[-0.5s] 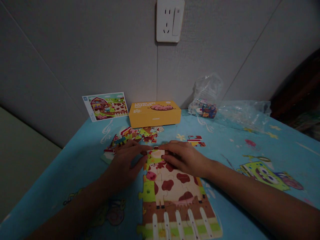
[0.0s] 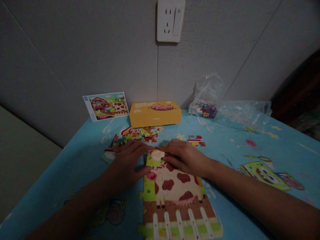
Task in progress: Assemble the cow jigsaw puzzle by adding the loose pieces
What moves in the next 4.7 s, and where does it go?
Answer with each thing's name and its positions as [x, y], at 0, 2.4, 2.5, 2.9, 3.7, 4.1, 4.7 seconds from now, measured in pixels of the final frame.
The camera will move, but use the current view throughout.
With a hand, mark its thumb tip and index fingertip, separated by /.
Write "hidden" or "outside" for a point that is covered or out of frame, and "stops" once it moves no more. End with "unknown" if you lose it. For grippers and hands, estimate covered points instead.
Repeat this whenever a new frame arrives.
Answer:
green puzzle piece with white patch: [156, 157] [141, 143] [140, 143] [141, 142] [161, 152] [176, 135] [175, 135]
left hand: [148, 163]/[153, 151] [138, 149]/[137, 135] [139, 149]/[136, 135] [138, 149]/[136, 135] [149, 160]/[150, 143] [133, 145]/[124, 132] [134, 143]/[120, 131]

